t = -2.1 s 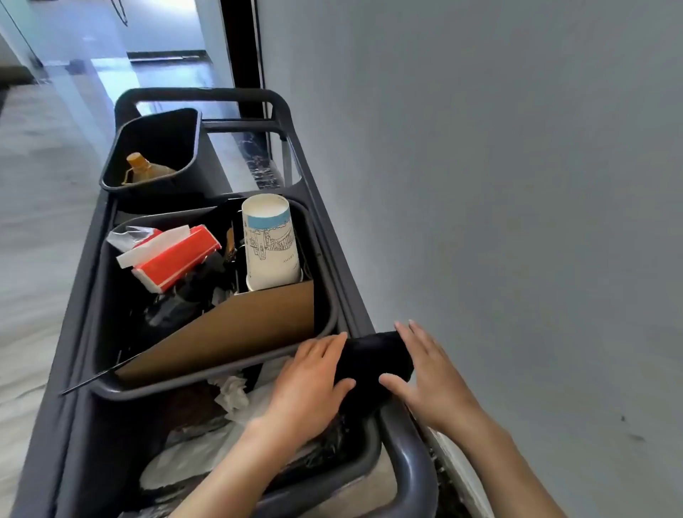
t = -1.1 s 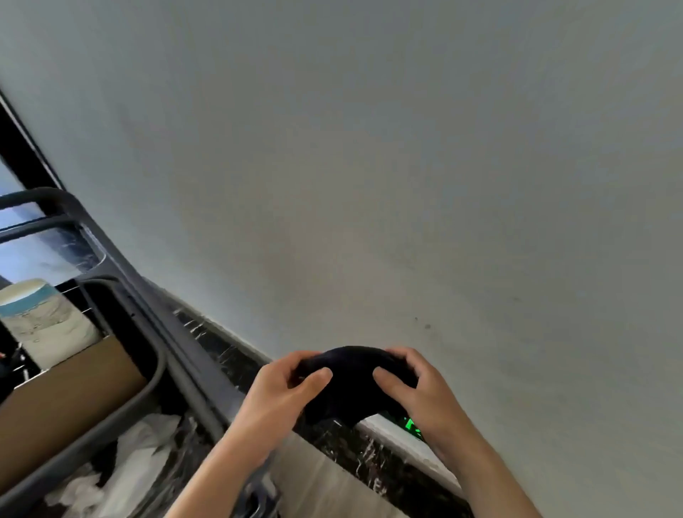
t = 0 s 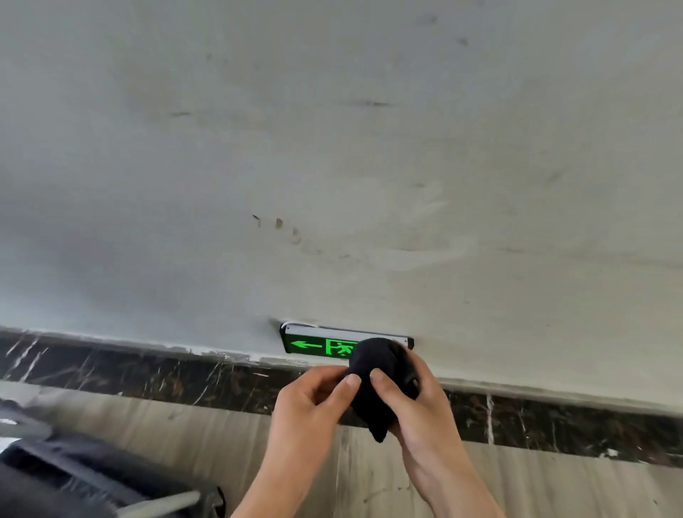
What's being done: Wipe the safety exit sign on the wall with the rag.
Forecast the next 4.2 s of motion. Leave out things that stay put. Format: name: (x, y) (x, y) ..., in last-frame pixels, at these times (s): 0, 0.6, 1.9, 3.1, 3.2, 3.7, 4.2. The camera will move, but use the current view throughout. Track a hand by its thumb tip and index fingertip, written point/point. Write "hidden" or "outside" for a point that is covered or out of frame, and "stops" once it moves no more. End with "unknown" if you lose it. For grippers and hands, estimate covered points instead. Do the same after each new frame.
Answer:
black cloth rag: (379, 382) (359, 373) (308, 338) (340, 337) (349, 339) (382, 354) (404, 382)
left hand: (351, 378)/(358, 373) (320, 333)/(320, 313) (340, 282)/(359, 270) stops
right hand: (370, 375)/(384, 343) (357, 376)/(367, 348) (308, 352)/(306, 327) (343, 355)/(347, 335) (352, 355)/(357, 335) (385, 351)/(399, 351) (409, 374)/(415, 373)

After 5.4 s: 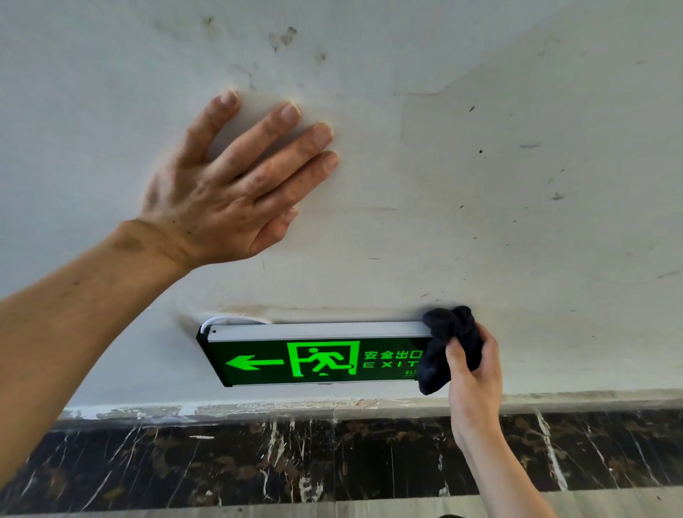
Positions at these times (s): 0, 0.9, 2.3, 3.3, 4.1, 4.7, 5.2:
black cloth rag: (445, 344) (422, 418) (297, 414) (255, 435) (424, 361) (392, 360) (288, 367)
right hand: (451, 339)/(460, 322) (422, 405)/(418, 392) (310, 403)/(300, 393) (260, 423)/(256, 406) (412, 355)/(443, 346) (380, 354)/(402, 339) (278, 360)/(297, 344)

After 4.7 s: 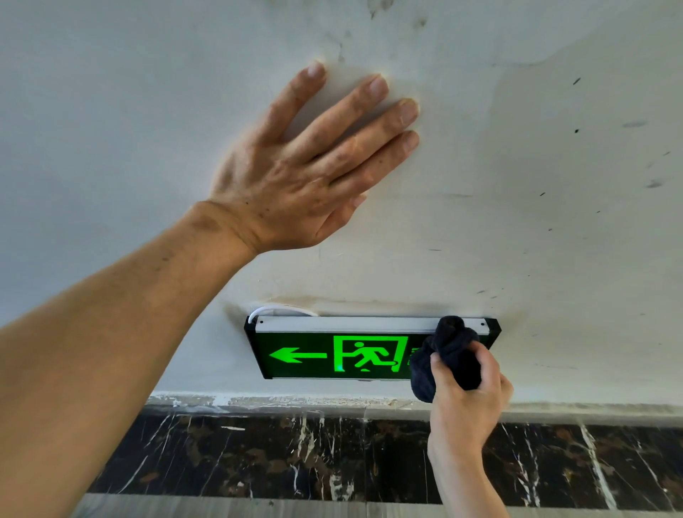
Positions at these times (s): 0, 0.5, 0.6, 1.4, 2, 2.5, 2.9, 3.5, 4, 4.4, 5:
black cloth rag: (445, 359) (338, 361) (314, 359) (344, 410) (495, 376) (434, 372) (377, 370) (277, 372) (376, 418) (458, 399) (380, 393)
left hand: (360, 163)/(403, 108) (359, 165)/(403, 110) (358, 165)/(404, 110) (358, 169)/(406, 110) (355, 176)/(392, 108) (353, 180)/(396, 113) (352, 176)/(398, 108) stops
right hand: (431, 352)/(456, 337) (327, 353)/(349, 337) (306, 355)/(320, 337) (338, 396)/(356, 377) (485, 373)/(516, 357) (420, 371)/(443, 354) (364, 372)/(385, 352) (269, 377)/(281, 352) (370, 413)/(394, 395) (450, 396)/(475, 384) (372, 389)/(384, 372)

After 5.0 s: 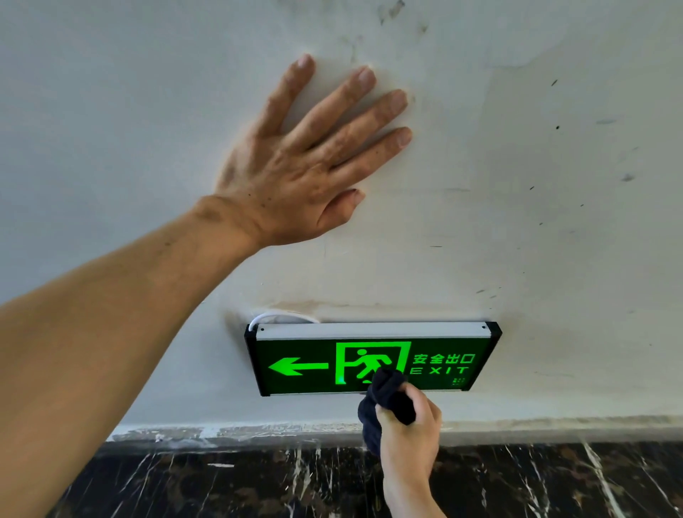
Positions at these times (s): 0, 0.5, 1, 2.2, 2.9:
black cloth rag: (384, 404) (299, 404) (247, 419) (396, 424) (236, 428)
left hand: (356, 171)/(399, 108) (358, 170)/(399, 108) (358, 171)/(401, 108) (388, 402)/(391, 380) (214, 401)/(226, 393)
right hand: (376, 401)/(388, 381) (297, 401)/(305, 384) (237, 423)/(246, 396) (404, 398)/(415, 389) (363, 241)/(381, 171)

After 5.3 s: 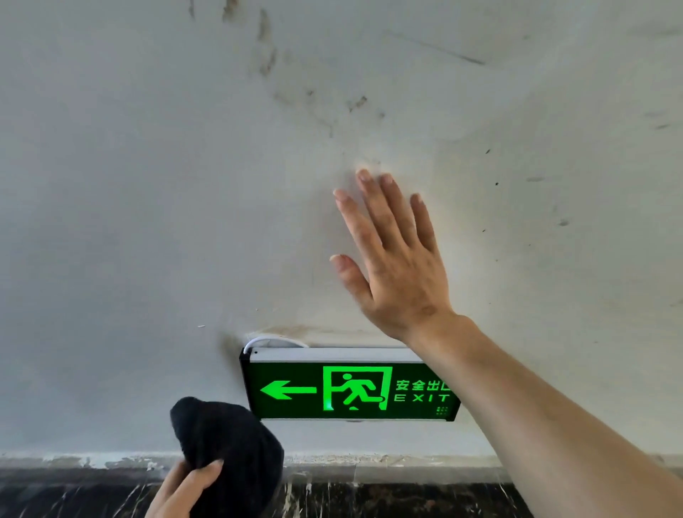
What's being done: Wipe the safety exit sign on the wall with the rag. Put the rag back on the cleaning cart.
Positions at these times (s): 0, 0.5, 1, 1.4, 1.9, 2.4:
right hand: (343, 251)/(352, 189) (373, 371)/(370, 312) (540, 86)/(466, 94) unknown

